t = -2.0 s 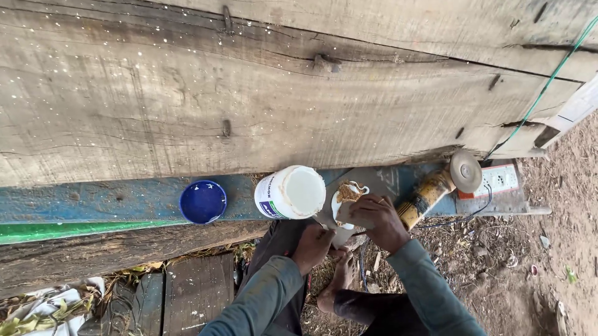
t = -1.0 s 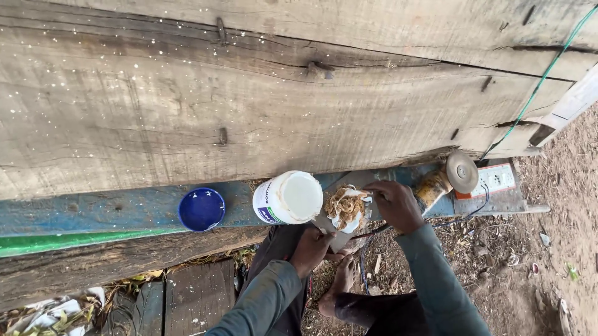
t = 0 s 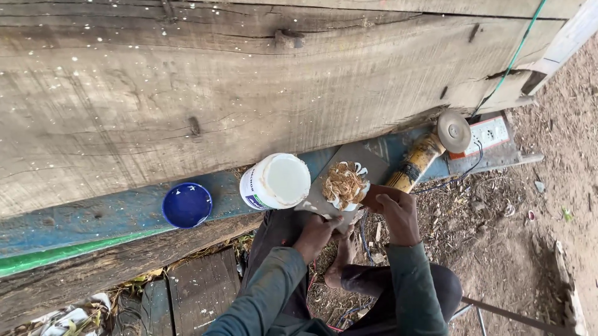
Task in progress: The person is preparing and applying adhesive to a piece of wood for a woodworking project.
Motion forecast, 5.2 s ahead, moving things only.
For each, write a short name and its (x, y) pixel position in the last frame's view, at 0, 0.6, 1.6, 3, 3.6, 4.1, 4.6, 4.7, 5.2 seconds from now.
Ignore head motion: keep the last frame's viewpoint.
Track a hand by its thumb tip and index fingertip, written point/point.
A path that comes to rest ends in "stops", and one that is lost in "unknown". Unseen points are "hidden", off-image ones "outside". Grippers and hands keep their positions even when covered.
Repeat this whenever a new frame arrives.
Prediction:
small metal putty scraper: (375, 197) (379, 201) (366, 193) (365, 191) (354, 228) (358, 241) (367, 226) (362, 228) (369, 234)
left hand: (341, 218)/(342, 220) (334, 214)/(337, 220) (336, 217)/(343, 218) (328, 219)/(334, 222) (327, 216)/(336, 225) (324, 215)/(332, 227) stops
right hand: (381, 195)/(378, 189) (385, 199)/(380, 191) (371, 202)/(361, 187) (370, 197)/(366, 185) (359, 247)/(355, 227) (370, 272)/(363, 241) (382, 231)/(375, 225) (377, 232)/(370, 224) (387, 239)/(377, 231)

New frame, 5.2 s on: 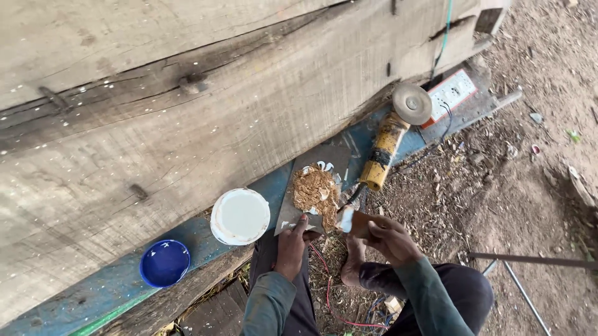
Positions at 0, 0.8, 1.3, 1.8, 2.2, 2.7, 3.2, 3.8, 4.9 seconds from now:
small metal putty scraper: (355, 222) (340, 227) (345, 237) (365, 232) (343, 234) (362, 220) (351, 208) (337, 235) (325, 216)
left hand: (303, 218)/(314, 223) (310, 221)/(324, 227) (311, 220)/(320, 223) (308, 223)/(317, 226) (307, 225)/(317, 229) (309, 224)/(318, 228) (316, 225)/(323, 229) (316, 222)/(325, 227) (302, 220)/(313, 219)
right hand: (373, 223)/(363, 217) (340, 254)/(345, 232) (349, 265)/(351, 237) (375, 235)/(376, 231) (351, 232)/(347, 226) (377, 229)/(378, 222) (353, 211)/(351, 201) (352, 233)/(340, 229) (344, 221)/(323, 212)

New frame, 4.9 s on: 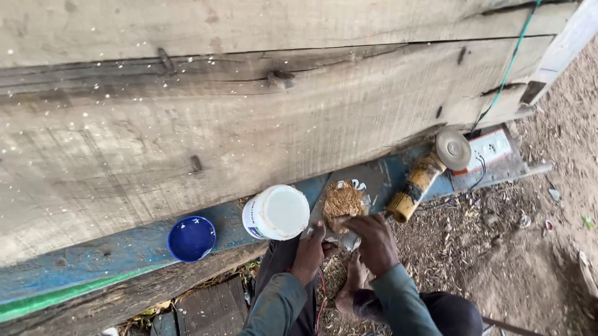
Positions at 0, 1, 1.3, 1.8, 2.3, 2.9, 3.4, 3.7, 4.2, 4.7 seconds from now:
small metal putty scraper: (346, 223) (353, 242) (356, 243) (364, 222) (354, 210) (358, 194) (349, 184) (340, 193) (336, 200) (373, 211)
right hand: (363, 231)/(345, 219) (359, 262)/(351, 240) (376, 266)/(354, 246) (371, 230)/(369, 217) (370, 216)/(359, 206) (367, 202)/(355, 190) (357, 192)/(343, 180) (356, 202)/(338, 192) (362, 207)/(333, 198) (376, 214)/(375, 210)

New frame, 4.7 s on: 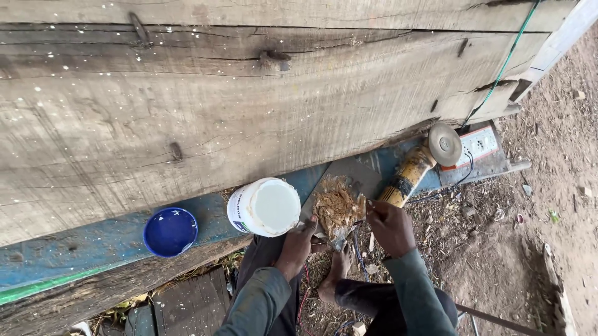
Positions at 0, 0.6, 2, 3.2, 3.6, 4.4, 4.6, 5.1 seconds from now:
small metal putty scraper: (365, 206) (366, 210) (356, 222) (337, 211) (334, 205) (347, 181) (342, 189) (363, 196)
left hand: (312, 218)/(321, 228) (316, 216)/(322, 223) (323, 221)/(331, 227) (317, 218)/(327, 223) (316, 219)/(326, 222) (316, 221)/(318, 216) stops
right hand: (369, 210)/(368, 205) (365, 208)/(360, 218) (368, 233)/(358, 220) (358, 219)/(336, 211) (354, 211)/(332, 202) (363, 190)/(343, 179) (355, 199)/(337, 186) (367, 201)/(364, 197)

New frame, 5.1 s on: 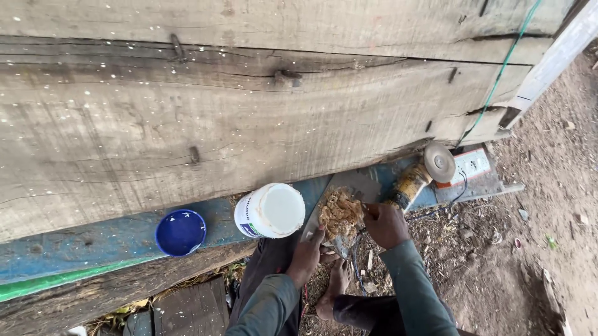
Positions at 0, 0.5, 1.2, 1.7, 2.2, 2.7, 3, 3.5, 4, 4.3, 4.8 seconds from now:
small metal putty scraper: (365, 209) (370, 219) (361, 220) (344, 236) (344, 230) (336, 223) (325, 217) (335, 199) (364, 221) (350, 239) (352, 257)
right hand: (369, 214)/(365, 210) (367, 216)/(366, 227) (366, 228)/(361, 217) (366, 239)/(343, 236) (366, 235)/(338, 228) (356, 223)/(335, 221) (356, 224)/(328, 216) (349, 204)/(334, 201) (367, 229)/(364, 217) (357, 263)/(350, 242) (375, 282)/(352, 258)

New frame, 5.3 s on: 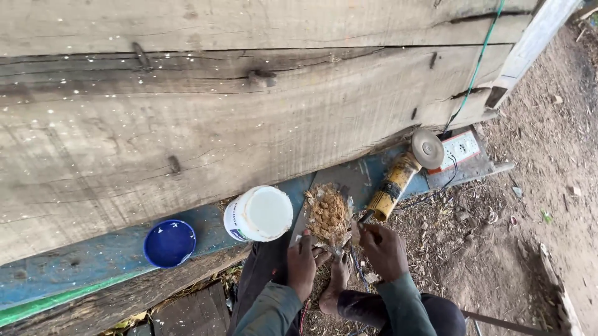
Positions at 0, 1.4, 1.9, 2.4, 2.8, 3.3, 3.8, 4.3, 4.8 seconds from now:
small metal putty scraper: (358, 231) (334, 215) (340, 209) (344, 202) (332, 209) (333, 201) (338, 232) (351, 254) (350, 207)
left hand: (306, 233)/(314, 235) (318, 239)/(325, 241) (315, 240)/(321, 236) (313, 239)/(320, 240) (314, 239)/(322, 238) (313, 240)/(321, 240) (316, 239)/(326, 244) (313, 236)/(322, 240) (315, 236)/(325, 240)
right hand: (366, 228)/(363, 225) (347, 230)/(332, 213) (355, 215)/(337, 205) (352, 206)/(337, 197) (348, 214)/(330, 203) (344, 203)/(328, 194) (343, 250)/(338, 228) (367, 277)/(349, 251) (356, 211)/(351, 203)

